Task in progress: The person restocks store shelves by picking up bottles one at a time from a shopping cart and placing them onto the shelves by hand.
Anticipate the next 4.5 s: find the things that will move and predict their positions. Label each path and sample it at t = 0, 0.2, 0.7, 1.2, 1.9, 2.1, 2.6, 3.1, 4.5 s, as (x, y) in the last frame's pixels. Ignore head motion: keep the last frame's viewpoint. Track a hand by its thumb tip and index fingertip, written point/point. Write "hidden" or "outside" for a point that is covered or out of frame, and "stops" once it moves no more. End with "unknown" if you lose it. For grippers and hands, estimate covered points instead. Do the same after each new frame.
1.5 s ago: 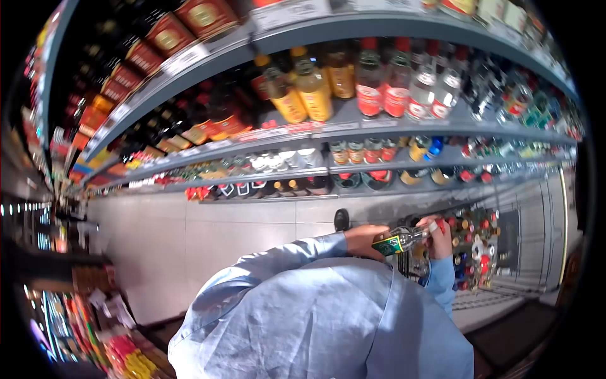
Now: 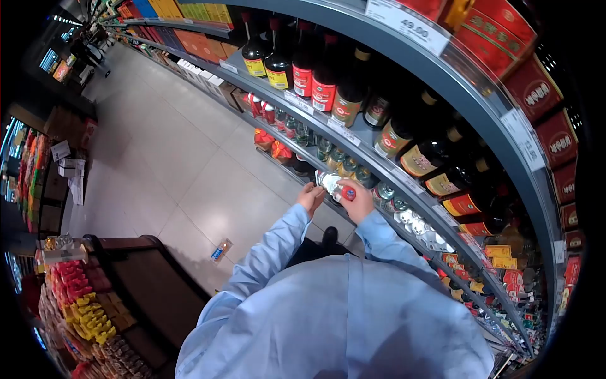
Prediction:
clear bottle with green label and red cap: (333, 186) (314, 166) (311, 140) (310, 142) hidden hidden hidden hidden hidden
left hand: (321, 187)/(315, 183) (308, 172)/(310, 166) (306, 146)/(309, 144) (308, 152)/(311, 147) (284, 155)/(293, 153) (276, 170)/(284, 171) (392, 244)/(389, 249) (442, 323)/(437, 326) (461, 328)/(459, 326)
right hand: (339, 196)/(342, 183) (312, 169)/(312, 157) (307, 138)/(315, 136) (310, 138)/(318, 137) (310, 166)/(311, 158) (332, 202)/(336, 198) (387, 286)/(392, 281) (413, 350)/(414, 348) (459, 338)/(456, 341)

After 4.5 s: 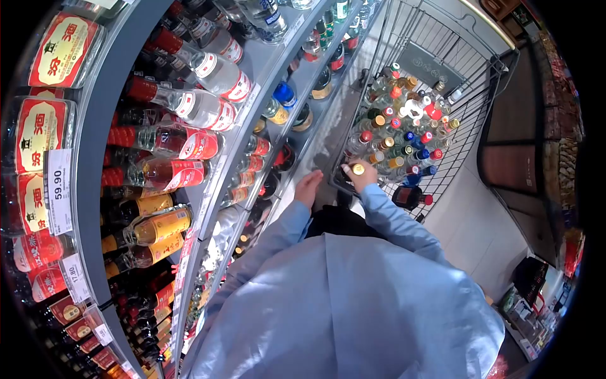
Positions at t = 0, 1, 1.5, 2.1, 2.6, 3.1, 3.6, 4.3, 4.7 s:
dark bottle with gold cap and gold label: (352, 174) (286, 231) (238, 284) (205, 331) (195, 346) (190, 340) (170, 360) (158, 353) (157, 354)
left hand: (319, 177)/(321, 172) (251, 248)/(271, 215) (228, 290)/(249, 266) (203, 328)/(212, 316) (194, 343)/(203, 333) (193, 338)/(200, 326) (177, 353)/(174, 342) (171, 350)/(169, 341) (171, 348)/(168, 338)
right hand: (344, 167)/(351, 166) (314, 107)/(316, 130) (195, 199)/(209, 213) (161, 299)/(173, 304) (160, 327)/(169, 329) (157, 322)/(164, 325) (149, 364)/(154, 364) (148, 363)/(151, 362) (148, 355)/(147, 354)

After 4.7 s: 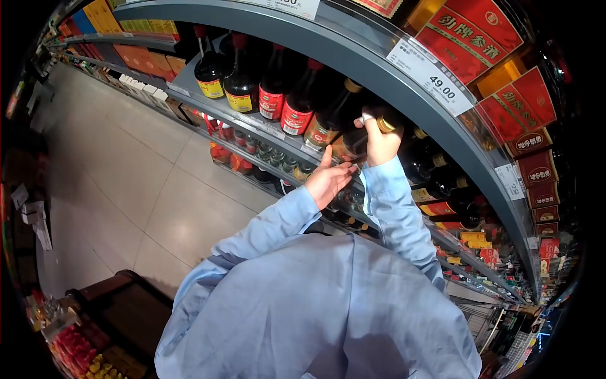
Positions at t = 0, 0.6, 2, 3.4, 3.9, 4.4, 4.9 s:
left hand: (344, 170)/(328, 148) (339, 170)/(327, 151) (325, 174)/(339, 162) (333, 179)/(349, 165) (379, 224)/(386, 222) (426, 300)/(428, 299) (443, 330)/(444, 331)
right hand: (364, 111)/(367, 111) (377, 99)/(390, 86) (377, 108)/(380, 99) (392, 169)/(403, 151) (416, 227)/(415, 224) (441, 306)/(436, 307) (440, 339)/(439, 338)

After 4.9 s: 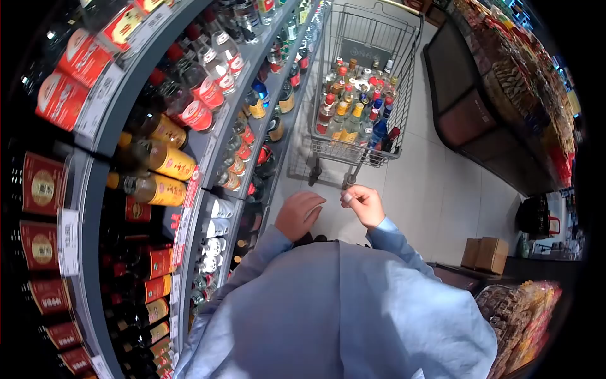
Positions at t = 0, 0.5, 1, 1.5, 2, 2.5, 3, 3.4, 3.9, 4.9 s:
wide dark bottle with dark red cap and orange-red label: (388, 141) (388, 141) (382, 144) (380, 149) (377, 147) (379, 141) (391, 97) (355, 82) (313, 84) (207, 210)
left hand: (319, 209)/(323, 201) (341, 117)/(345, 110) (355, 131)/(355, 123) (362, 134)/(362, 128) (356, 136)/(356, 130) (352, 135)/(352, 129) (376, 89)/(381, 89) (353, 87)/(355, 83) (333, 105)/(290, 85) (186, 241)/(202, 209)
right hand: (344, 195)/(341, 198) (381, 114)/(381, 110) (389, 123)/(399, 118) (388, 137)/(388, 132) (373, 133)/(379, 131) (378, 126)/(381, 123) (415, 47)/(413, 49) (353, 16)/(349, 22) (293, 15)/(293, 19) (124, 169)/(130, 166)

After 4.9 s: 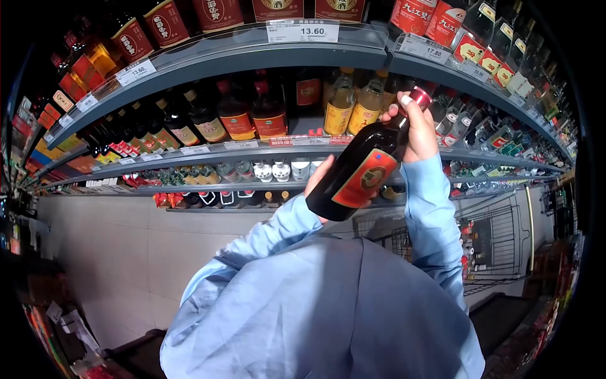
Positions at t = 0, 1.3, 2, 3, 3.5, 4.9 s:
wide dark bottle with dark red cap and orange-red label: (363, 167) (251, 83) (276, 93) (278, 93) (282, 96) (284, 93)
left hand: (335, 155)/(369, 164) (287, 129)/(305, 119) (288, 139)/(301, 127) (290, 142)/(298, 128) (290, 141)/(303, 128) (285, 134)/(287, 121)
right hand: (404, 95)/(401, 97) (293, 92)/(303, 87) (297, 77)/(299, 74) (299, 86)/(304, 75) (305, 96)/(310, 91) (303, 81)/(310, 75)

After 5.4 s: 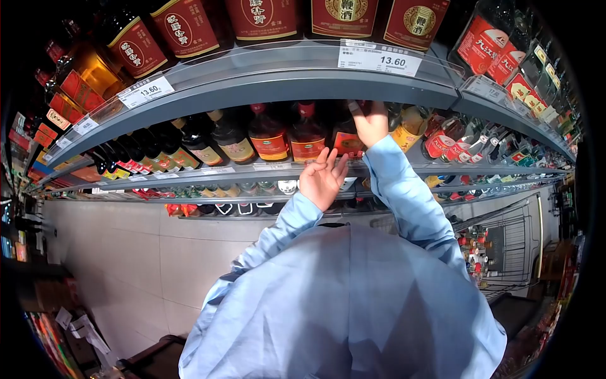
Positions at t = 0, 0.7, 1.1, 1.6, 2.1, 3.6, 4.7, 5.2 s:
wide dark bottle with dark red cap and orange-red label: (350, 134) (346, 135) (336, 127) (336, 127) (336, 127) (336, 127) (336, 127) hidden
brown bottle with red cap and red-yellow label: (308, 138) (308, 138) (308, 138) (308, 138) (304, 136) (364, 161) (341, 149) (319, 140)
left hand: (322, 164)/(329, 148) (295, 155)/(302, 156) (288, 156)/(297, 158) (283, 157)/(290, 157) (283, 161)/(294, 158) (306, 145)/(294, 136) (297, 132)/(308, 132) (306, 162)/(290, 133)
right hand: (349, 101)/(358, 91) (353, 105)/(359, 90) (352, 112)/(366, 90) (308, 135)/(313, 101) (302, 133)/(319, 98) (389, 151)/(392, 152) (353, 131)/(355, 134) (326, 119)/(328, 122)

